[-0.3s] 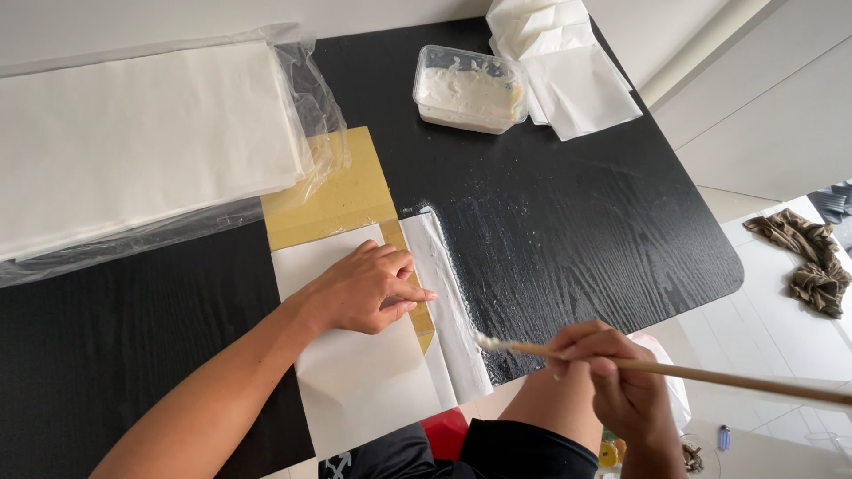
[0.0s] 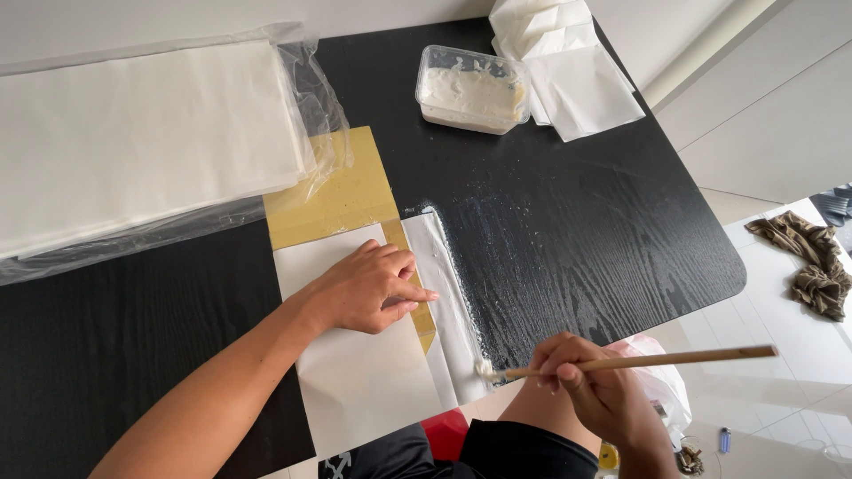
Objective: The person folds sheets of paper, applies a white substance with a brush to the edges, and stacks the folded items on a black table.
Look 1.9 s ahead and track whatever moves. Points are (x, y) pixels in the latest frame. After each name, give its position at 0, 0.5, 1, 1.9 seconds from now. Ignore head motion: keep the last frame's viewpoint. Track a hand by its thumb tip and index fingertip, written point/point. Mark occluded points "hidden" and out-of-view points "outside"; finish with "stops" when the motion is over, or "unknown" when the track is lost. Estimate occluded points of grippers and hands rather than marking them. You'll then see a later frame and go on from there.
long wooden-handled brush: (628, 362) (659, 378) (638, 395) (650, 358)
right hand: (564, 367)/(548, 375) (582, 362)/(552, 356) (566, 394)/(551, 399) (592, 347)/(560, 339)

